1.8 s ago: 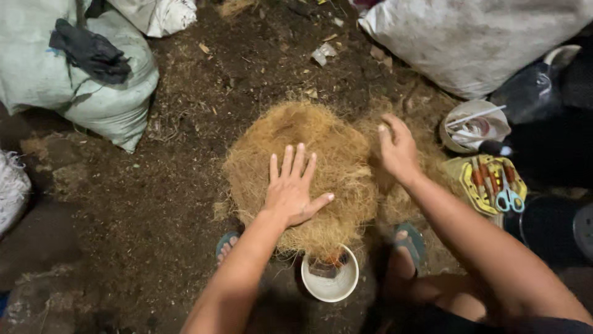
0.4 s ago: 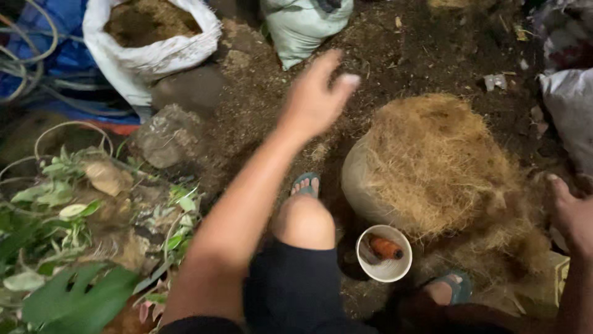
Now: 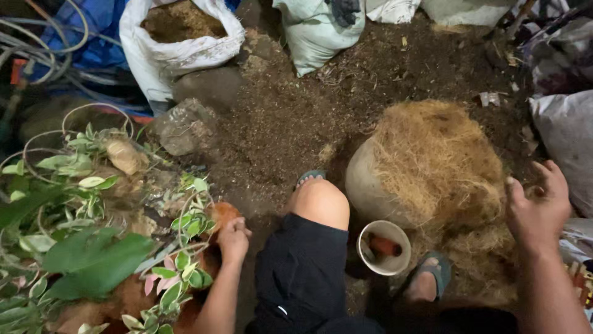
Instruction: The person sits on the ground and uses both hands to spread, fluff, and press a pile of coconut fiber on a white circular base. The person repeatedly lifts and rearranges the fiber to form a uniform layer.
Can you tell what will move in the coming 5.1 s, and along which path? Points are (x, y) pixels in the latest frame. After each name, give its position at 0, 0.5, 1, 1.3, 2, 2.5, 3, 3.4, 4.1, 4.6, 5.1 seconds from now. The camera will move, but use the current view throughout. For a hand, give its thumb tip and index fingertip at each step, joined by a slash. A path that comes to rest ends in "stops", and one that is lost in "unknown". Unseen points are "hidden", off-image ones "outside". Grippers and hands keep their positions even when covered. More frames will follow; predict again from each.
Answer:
handful of dark soil mix: hidden hidden hidden hidden (310, 176) (457, 150) (463, 187) (441, 185) (451, 176) (454, 180) (464, 201)
left hand: (242, 218)/(246, 223) (271, 204)/(261, 203) (274, 200)/(247, 200) (289, 210)/(262, 211) (290, 162)/(297, 162) (444, 119)/(429, 122) (479, 163)/(472, 156) (440, 161)/(455, 147) (415, 178)/(434, 140) (339, 111)/(329, 83) (277, 200)/(247, 204)
right hand: (514, 186)/(533, 175) (351, 207)/(348, 197) (319, 198)/(334, 190) (311, 201)/(330, 190) (322, 158)/(316, 157) (493, 134)/(474, 125) (501, 169)/(510, 169) (459, 175)/(487, 169) (425, 183)/(436, 157) (409, 177)/(431, 151) (442, 204)/(454, 177)

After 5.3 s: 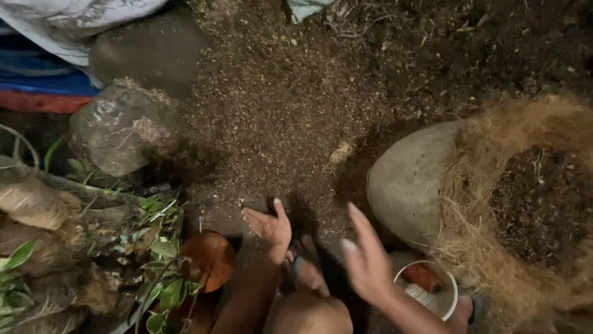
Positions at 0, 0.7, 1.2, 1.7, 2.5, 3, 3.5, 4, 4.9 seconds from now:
handful of dark soil mix: hidden hidden hidden (278, 144) outside (575, 181) (544, 183) (550, 181) (559, 192)
left hand: (274, 201)/(241, 210) (263, 165)/(273, 175) (270, 173)/(256, 185) (261, 161)/(272, 153) (574, 96)/(497, 101) (548, 152)/(527, 122) (489, 184)/(510, 124) (481, 198)/(513, 134) (492, 228)/(510, 133)
right hand: (355, 248)/(364, 219) (309, 156)/(298, 161) (303, 155)/(323, 153) (302, 149)/(294, 147) outside outside/(588, 177) (534, 155)/(571, 124) (524, 188)/(558, 147) (544, 201)/(532, 171)

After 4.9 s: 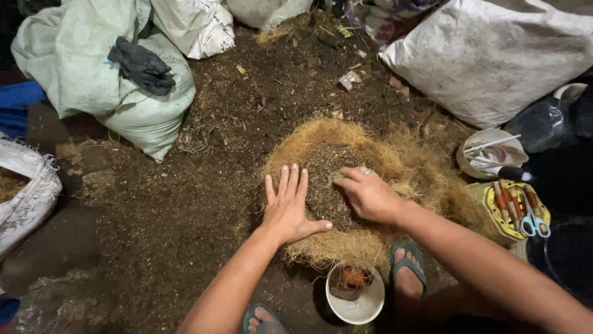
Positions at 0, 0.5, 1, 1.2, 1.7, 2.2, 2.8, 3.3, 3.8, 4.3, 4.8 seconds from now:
left hand: (331, 229)/(302, 169) (321, 195)/(311, 164) (315, 194)/(306, 168) (315, 193)/(304, 167) (317, 193)/(306, 167) (332, 186)/(317, 160) (297, 160)/(291, 154) outside (165, 251)/(119, 219) (310, 205)/(275, 165) (313, 200)/(279, 163)
right hand: (348, 193)/(331, 181) (335, 187)/(328, 167) (351, 174)/(340, 158) (367, 181)/(339, 155) (347, 178)/(343, 174) (343, 165)/(342, 165) (337, 174)/(334, 162) (326, 186)/(330, 166) (335, 206)/(329, 169) (330, 186)/(351, 152) (342, 207)/(329, 179)

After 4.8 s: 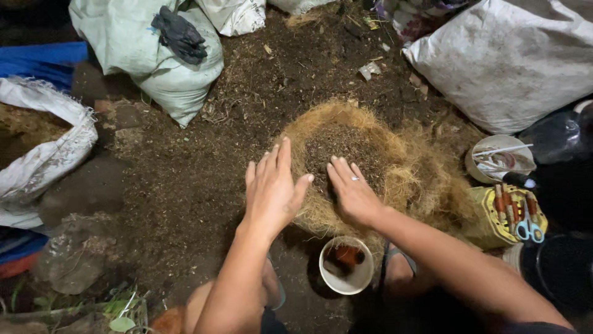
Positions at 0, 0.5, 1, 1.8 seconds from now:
left hand: (309, 177)/(282, 138) (313, 164)/(288, 128) (316, 165)/(293, 129) (347, 161)/(337, 147)
right hand: (340, 193)/(331, 164) (364, 160)/(354, 145) (351, 156)/(345, 146) (353, 134)/(336, 131)

